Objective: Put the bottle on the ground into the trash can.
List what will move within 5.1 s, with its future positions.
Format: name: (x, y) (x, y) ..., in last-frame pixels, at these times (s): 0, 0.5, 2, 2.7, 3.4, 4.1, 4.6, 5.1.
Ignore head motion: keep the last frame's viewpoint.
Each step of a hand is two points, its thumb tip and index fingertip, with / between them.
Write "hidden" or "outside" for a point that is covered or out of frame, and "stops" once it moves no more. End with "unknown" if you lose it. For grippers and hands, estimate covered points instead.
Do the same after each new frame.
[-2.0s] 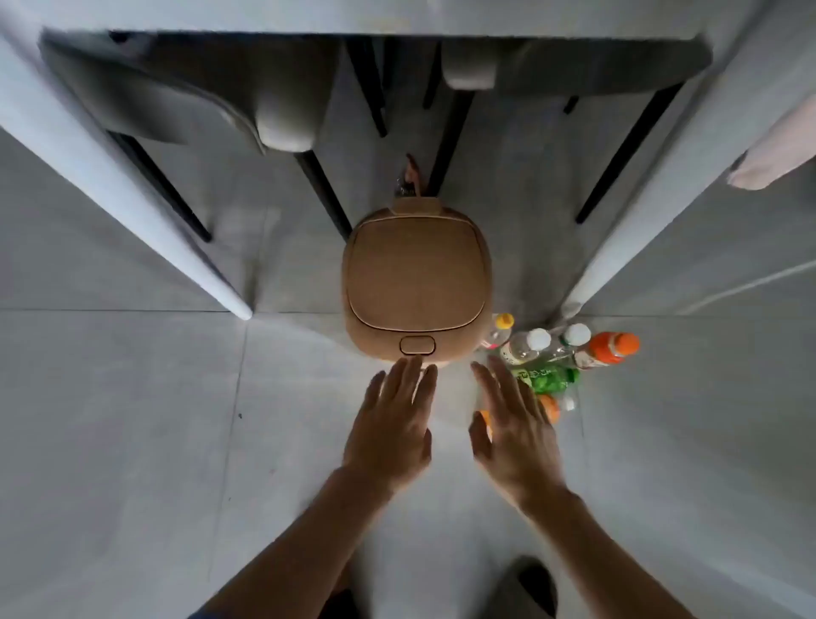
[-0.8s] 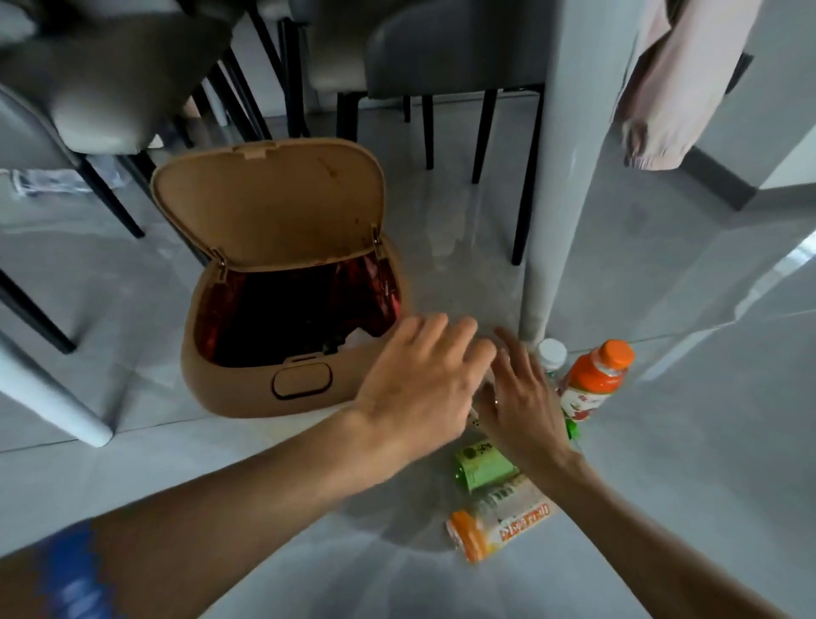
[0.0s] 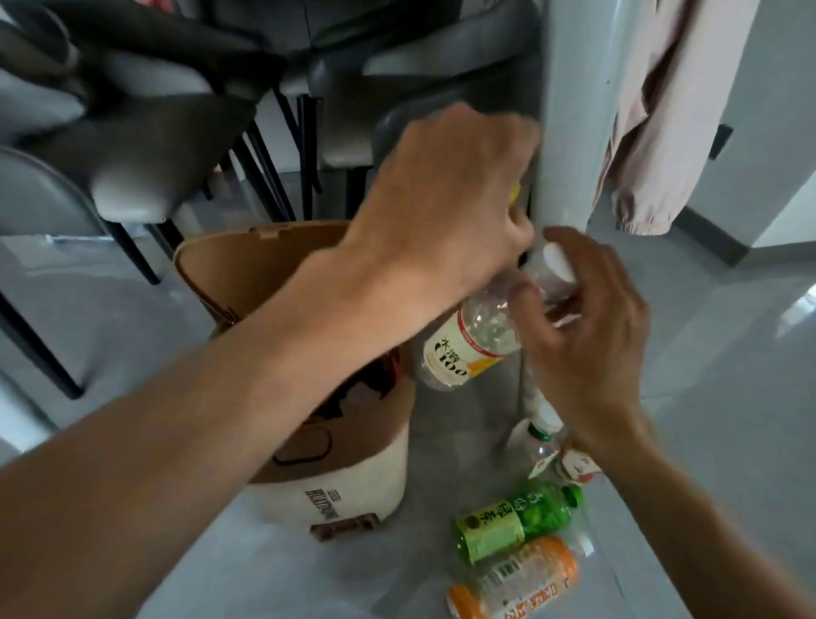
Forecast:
clear bottle with yellow cap and red label: (514, 195) (205, 306) (282, 350) stops
clear bottle with white cap and pale yellow label: (482, 332) (330, 335) (339, 363) stops
clear water bottle with white cap and green neck: (535, 440) (535, 440) (535, 440) (510, 306) (260, 398) (264, 388) (264, 388) hidden
orange-capped bottle with white label: (578, 465) (578, 465) (578, 465) (574, 341) (352, 378) (365, 372) stops
green tea bottle: (516, 521) (516, 521) (516, 521) (516, 521) (516, 521) (516, 521) (518, 535) (470, 245)
orange drink bottle with white cap: (519, 581) (519, 581) (519, 581) (519, 581) (519, 581) (519, 581) (583, 597) (530, 346)
left hand: (532, 200)/(522, 159) (277, 247)/(292, 201) (508, 360)/(503, 353) (554, 270)/(541, 214) (242, 361)/(251, 360) (535, 488)/(533, 476) (552, 563)/(518, 534) (509, 286)/(494, 242)
right hand: (520, 276)/(541, 241) (336, 307)/(342, 268) (552, 365)/(550, 354) (586, 307)/(605, 279) (346, 346)/(356, 331) (557, 437)/(552, 436) (554, 527)/(561, 535) (556, 242)/(543, 255)

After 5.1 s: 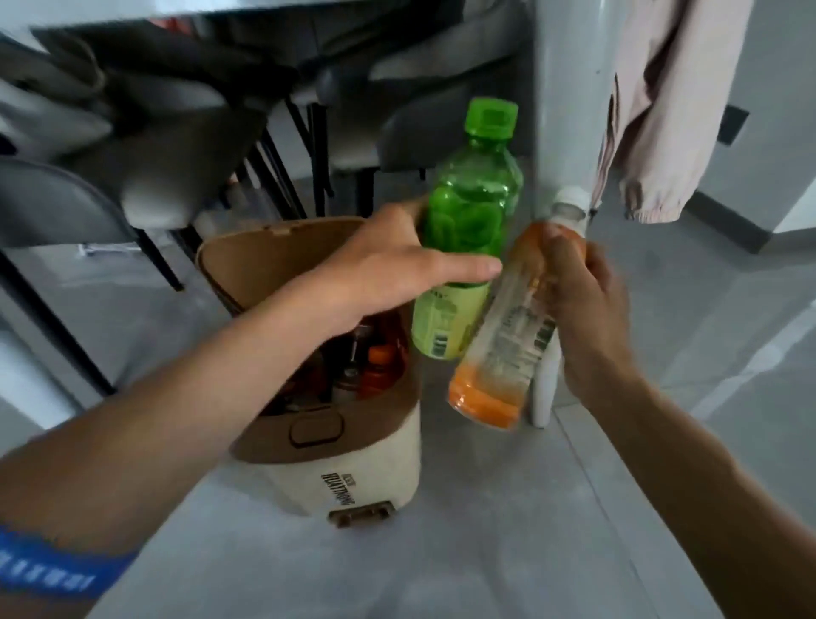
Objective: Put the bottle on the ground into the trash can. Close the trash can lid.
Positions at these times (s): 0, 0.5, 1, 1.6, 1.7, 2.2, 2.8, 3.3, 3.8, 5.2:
brown trash can lid: (274, 260) (274, 260) (274, 260) (274, 260) (274, 260) (274, 260) (274, 260) (274, 260) (274, 260) (290, 271)
clear water bottle with white cap and green neck: hidden hidden hidden hidden hidden hidden hidden (276, 319) hidden (244, 388)
green tea bottle: (464, 232) (269, 346) (256, 369) (256, 383) (255, 384) (248, 386) (246, 385) (259, 379) (312, 389) (312, 389)
orange drink bottle with white cap: (515, 319) (284, 335) (291, 371) (334, 377) (337, 371) stops
left hand: (501, 269)/(488, 229) (275, 384)/(290, 318) (264, 375)/(260, 337) (261, 331)/(243, 346) (260, 344)/(261, 356) (250, 356)/(254, 353) (243, 359)/(248, 346) (267, 371)/(271, 342) (310, 363)/(323, 345) (226, 282)/(206, 238)
right hand: (549, 227)/(539, 242) (323, 293)/(355, 264) (332, 336)/(330, 320) (333, 308)/(352, 335) (320, 321)/(326, 334) (284, 378)/(254, 355) (274, 383)/(241, 359) (264, 318)/(265, 305) (354, 322)/(348, 322) (319, 263)/(329, 218)

